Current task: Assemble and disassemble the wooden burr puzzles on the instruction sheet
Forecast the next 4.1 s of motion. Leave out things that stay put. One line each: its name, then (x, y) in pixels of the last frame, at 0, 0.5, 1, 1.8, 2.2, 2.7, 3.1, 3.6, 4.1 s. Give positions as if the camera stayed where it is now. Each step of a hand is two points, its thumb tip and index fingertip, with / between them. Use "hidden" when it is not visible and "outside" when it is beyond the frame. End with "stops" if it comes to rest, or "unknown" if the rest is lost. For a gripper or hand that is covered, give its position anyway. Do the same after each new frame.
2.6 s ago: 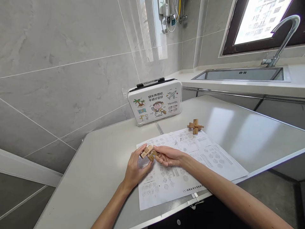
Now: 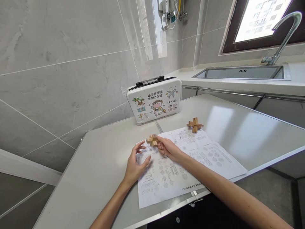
small light wooden burr puzzle: (152, 141) (178, 128) (183, 128) stops
left hand: (149, 156)/(144, 142) (149, 156)/(148, 147) (149, 156)/(148, 148) (149, 157)/(149, 149) (150, 158)/(152, 155) (151, 157)/(152, 157) stops
right hand: (156, 135)/(158, 143) (175, 125)/(175, 131) (181, 124)/(181, 130) (167, 130)/(169, 134) (160, 135)/(162, 139) stops

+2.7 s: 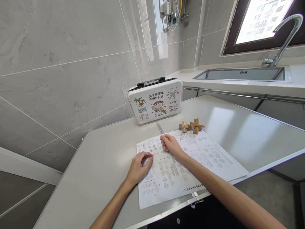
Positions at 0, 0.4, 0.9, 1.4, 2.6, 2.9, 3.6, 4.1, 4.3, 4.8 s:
brown wooden cross puzzle: (196, 126) (196, 126) (196, 126) (196, 126) (196, 126) (196, 126) (197, 124) (192, 119) (178, 119) (154, 136)
left hand: (152, 158)/(153, 158) (152, 158)/(154, 158) (152, 158)/(153, 158) (152, 158)/(154, 158) (152, 159)/(153, 159) (152, 159)/(153, 158) (152, 158)/(153, 158) (152, 158)/(154, 158) (152, 158)/(154, 159) (149, 154)/(148, 151)
right hand: (160, 137)/(162, 141) (160, 136)/(162, 141) (161, 137)/(162, 140) (161, 137)/(162, 139) (172, 128)/(174, 130) (183, 124)/(187, 122) (192, 125)/(194, 123) (189, 120)/(186, 123) (175, 123)/(173, 125) (160, 142)/(157, 143)

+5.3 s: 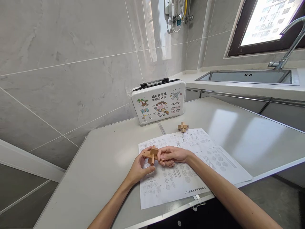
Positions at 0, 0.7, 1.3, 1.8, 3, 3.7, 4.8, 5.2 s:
brown wooden cross puzzle: (152, 156) (150, 155) (148, 153) (148, 154) (148, 151) (148, 152) (141, 149) (145, 150)
left hand: (155, 169)/(153, 148) (157, 167)/(148, 146) (156, 164)/(145, 145) (157, 163)/(147, 147) (154, 159)/(147, 146) (154, 160)/(147, 146) (135, 149)/(146, 145) (137, 149)/(150, 147)
right hand: (162, 159)/(160, 161) (158, 154)/(155, 151) (156, 151)/(152, 148) (155, 149)/(153, 149) (152, 153)/(150, 149) (153, 153)/(150, 148) (157, 147)/(157, 145) (157, 151)/(156, 148)

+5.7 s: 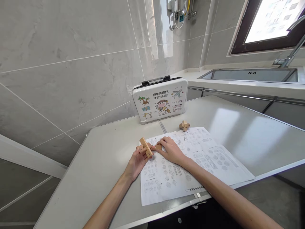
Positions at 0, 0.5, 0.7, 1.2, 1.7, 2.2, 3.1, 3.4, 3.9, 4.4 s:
brown wooden cross puzzle: (146, 148) (149, 149) (150, 151) (150, 150) (153, 148) (153, 148) (153, 148) (153, 148) (150, 147) (151, 153)
brown notched wooden slat: hidden hidden hidden hidden hidden hidden hidden hidden (161, 143) (160, 135)
left hand: (139, 147)/(151, 145) (147, 154)/(154, 146) (149, 156)/(156, 147) (152, 160)/(155, 150) (154, 158)/(157, 147) (156, 157)/(157, 150) (157, 156)/(156, 150) (156, 155)/(156, 150) (151, 151)/(153, 149) (150, 152)/(150, 152)
right hand: (157, 149)/(157, 146) (153, 156)/(147, 144) (153, 158)/(148, 146) (155, 152)/(149, 149) (157, 149)/(153, 150) (154, 152)/(157, 155) (153, 153)/(153, 152) (154, 153)/(154, 152) (157, 146)/(153, 146) (162, 139)/(161, 142)

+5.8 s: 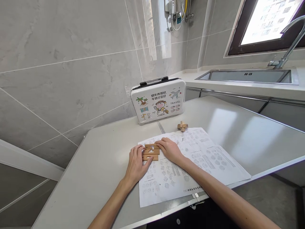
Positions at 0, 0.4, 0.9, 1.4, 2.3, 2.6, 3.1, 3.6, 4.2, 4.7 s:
brown wooden cross puzzle: (150, 158) (151, 159) (145, 153) stops
brown notched wooden slat: (151, 152) (153, 153) (145, 148) stops
brown notched wooden slat: (152, 146) (153, 148) (144, 143) (142, 142) stops
left hand: (151, 157)/(147, 149) (155, 162)/(152, 149) (148, 153)/(143, 145) (153, 158)/(152, 149) (154, 161)/(150, 166) (153, 160)/(146, 168) (153, 160)/(146, 168) (153, 159)/(146, 167) stops

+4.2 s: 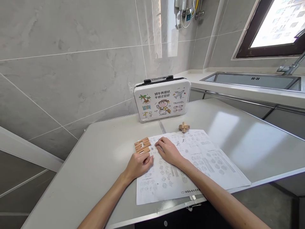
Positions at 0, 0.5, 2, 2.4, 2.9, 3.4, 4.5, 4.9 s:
small light wooden burr puzzle: (184, 128) (184, 128) (184, 128) (184, 128) (182, 128) (156, 133) (147, 152) (147, 150)
left hand: (151, 157)/(145, 165) (150, 155)/(144, 163) (151, 157)/(144, 165) (150, 158)/(144, 166) (150, 159)/(144, 167) (148, 154)/(143, 161) (150, 160)/(149, 147) (152, 158)/(148, 142)
right hand: (159, 147)/(155, 147) (159, 147)/(155, 147) (166, 135)/(169, 129) (172, 133)/(182, 122) (174, 132)/(180, 123) (162, 134)/(159, 137) (150, 158)/(152, 161) (150, 154)/(152, 153)

